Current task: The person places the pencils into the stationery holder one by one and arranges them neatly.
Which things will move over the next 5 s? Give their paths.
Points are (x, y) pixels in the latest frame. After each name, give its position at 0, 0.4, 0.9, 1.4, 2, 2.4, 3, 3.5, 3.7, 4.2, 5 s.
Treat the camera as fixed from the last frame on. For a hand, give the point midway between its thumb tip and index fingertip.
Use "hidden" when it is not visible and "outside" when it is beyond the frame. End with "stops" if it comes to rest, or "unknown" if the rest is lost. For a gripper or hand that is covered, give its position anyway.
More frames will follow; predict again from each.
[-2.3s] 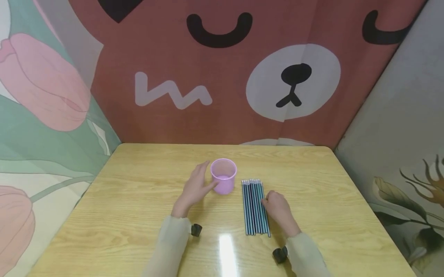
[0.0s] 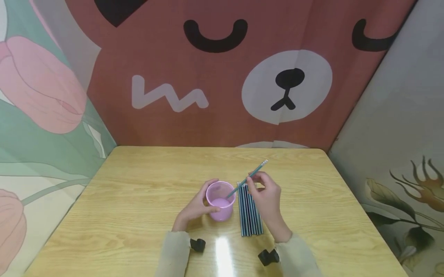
teal pencil: (246, 180) (235, 189) (234, 193) (231, 192) (231, 191) stops
teal pencil: (259, 207) (259, 207) (259, 207) (259, 207) (259, 207) (259, 207) (259, 207) (258, 207) (258, 207) (262, 204) (264, 193)
right hand: (250, 176) (239, 186) (238, 188) (238, 189) (245, 190) (260, 196) (260, 204) (258, 207) (259, 206) (262, 200) (267, 187)

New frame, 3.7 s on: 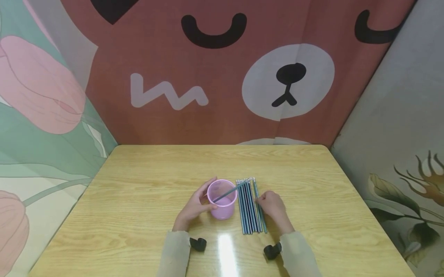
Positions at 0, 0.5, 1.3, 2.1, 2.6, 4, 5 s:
teal pencil: (260, 205) (263, 202) (265, 191) (260, 178) (243, 180) (234, 187) (232, 188)
right hand: (261, 204) (263, 198) (269, 185) (261, 178) (244, 182) (239, 187) (256, 196)

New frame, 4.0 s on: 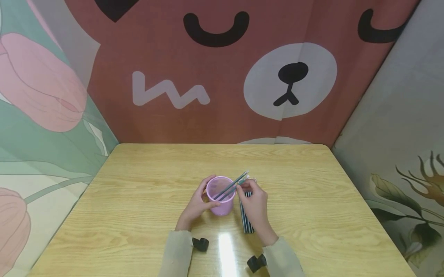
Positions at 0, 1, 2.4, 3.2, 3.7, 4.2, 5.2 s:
teal pencil: (259, 205) (259, 205) (260, 205) (263, 191) (265, 183) (269, 175) (241, 181)
right hand: (240, 186) (257, 195) (262, 203) (266, 187) (268, 179) (270, 176) (241, 182)

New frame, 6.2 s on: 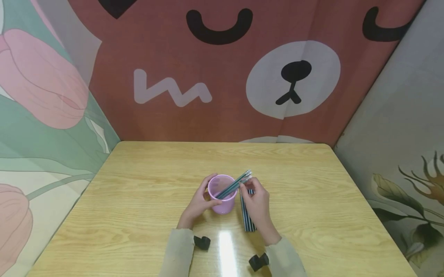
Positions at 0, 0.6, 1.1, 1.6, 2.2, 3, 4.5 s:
dark navy pencil: (257, 204) (257, 204) (257, 204) (257, 205) (254, 204) (272, 166) (220, 175)
right hand: (243, 185) (249, 186) (256, 199) (258, 203) (254, 204) (269, 166) (223, 178)

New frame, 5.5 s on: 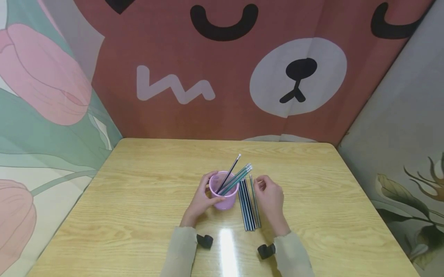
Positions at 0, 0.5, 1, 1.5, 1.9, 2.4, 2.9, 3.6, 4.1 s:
teal pencil: (255, 201) (256, 201) (257, 199) (261, 188) (266, 180) (273, 168) (275, 164) (249, 174) (243, 175)
right hand: (258, 182) (258, 199) (258, 198) (263, 185) (269, 177) (277, 168) (277, 166) (251, 176) (244, 176)

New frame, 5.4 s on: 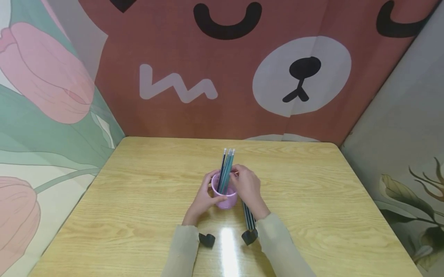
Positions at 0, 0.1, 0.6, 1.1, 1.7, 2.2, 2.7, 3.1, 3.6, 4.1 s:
dark navy pencil: (222, 170) (220, 170) (213, 173) (212, 178) (215, 175) stops
teal pencil: (229, 172) (227, 172) (220, 172) (217, 176) (228, 173) stops
dark navy pencil: (253, 203) (253, 203) (253, 203) (253, 203) (253, 203) (253, 203) (253, 203) (252, 202) (253, 201) (256, 192)
right hand: (232, 172) (230, 172) (226, 175) (224, 180) (232, 175) (246, 174) (253, 188) (250, 195) (251, 195) (256, 184)

